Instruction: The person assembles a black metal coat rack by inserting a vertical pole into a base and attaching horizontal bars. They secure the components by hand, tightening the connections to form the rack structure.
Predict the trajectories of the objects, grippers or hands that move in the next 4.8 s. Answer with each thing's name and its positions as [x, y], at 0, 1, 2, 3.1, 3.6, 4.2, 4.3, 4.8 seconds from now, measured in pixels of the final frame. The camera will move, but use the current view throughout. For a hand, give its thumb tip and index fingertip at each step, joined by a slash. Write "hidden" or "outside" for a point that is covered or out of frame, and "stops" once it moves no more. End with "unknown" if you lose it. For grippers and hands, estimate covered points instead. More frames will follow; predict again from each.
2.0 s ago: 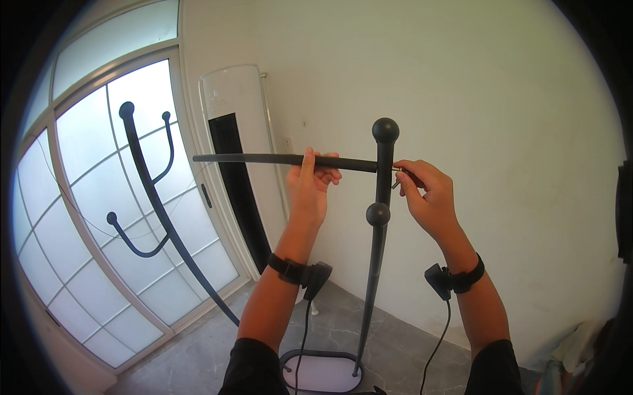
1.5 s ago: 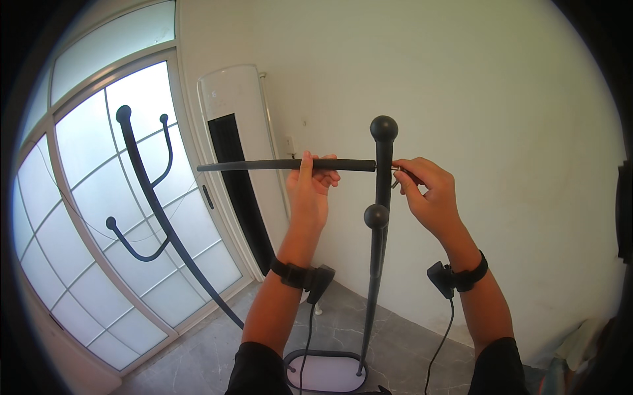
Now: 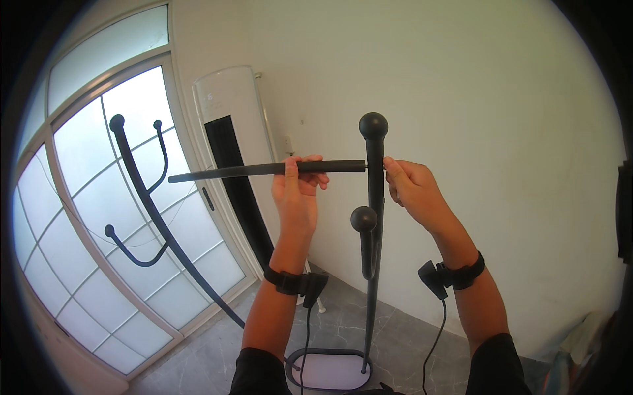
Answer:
right hand: [389, 158]/[398, 186] [389, 167]/[391, 170] [387, 166]/[388, 170] [387, 160]/[392, 174] [385, 160]/[391, 172] [387, 156]/[389, 162] [387, 160]/[388, 165] [388, 165]/[389, 169]

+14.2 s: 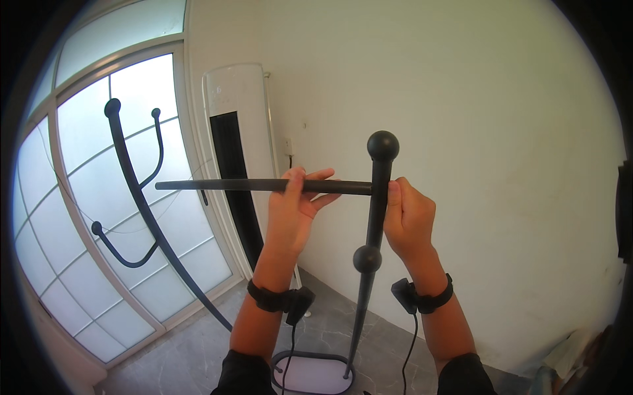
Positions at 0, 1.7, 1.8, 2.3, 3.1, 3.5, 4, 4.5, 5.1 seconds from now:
black metal crossbar: [265, 185] [295, 184] [295, 184] [295, 184] [240, 203] [243, 203] [247, 205] [258, 203] [263, 203]
left hand: [303, 175]/[309, 172] [274, 371]/[278, 362] [261, 366]/[265, 356] [176, 286]/[176, 282] [146, 216]/[143, 210] [147, 210]/[143, 205] [152, 208]/[149, 201] stops
right hand: [392, 180]/[396, 204] [270, 365]/[268, 367] [259, 362]/[256, 363] [203, 251]/[221, 225] [144, 214]/[158, 193] [149, 209]/[159, 194] [151, 207]/[160, 193] [164, 196]/[163, 192] [169, 198]/[166, 192]

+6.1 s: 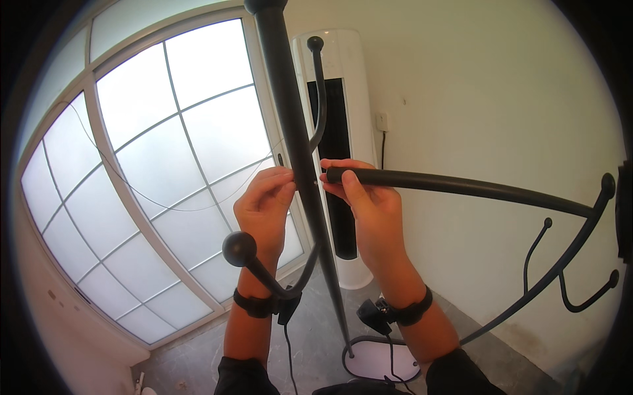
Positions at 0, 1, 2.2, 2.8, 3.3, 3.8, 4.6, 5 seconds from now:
small metal screw: [297, 181] [307, 180] stops
left hand: [293, 187]/[292, 175] [302, 183]/[300, 173] [304, 183]/[305, 171] [305, 183]/[307, 170] [304, 182]/[305, 169] [303, 185]/[303, 170] stops
right hand: [349, 172]/[334, 162] [347, 179]/[335, 168] [337, 184]/[339, 165] [338, 182]/[341, 165] stops

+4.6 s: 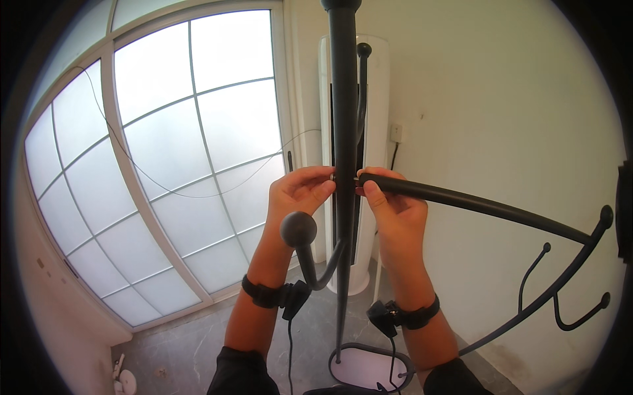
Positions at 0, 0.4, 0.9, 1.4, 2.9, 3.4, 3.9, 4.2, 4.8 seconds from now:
black metal crossbar: [479, 204] [479, 206] [472, 204] [464, 203] [472, 204] [472, 202] [477, 204] stops

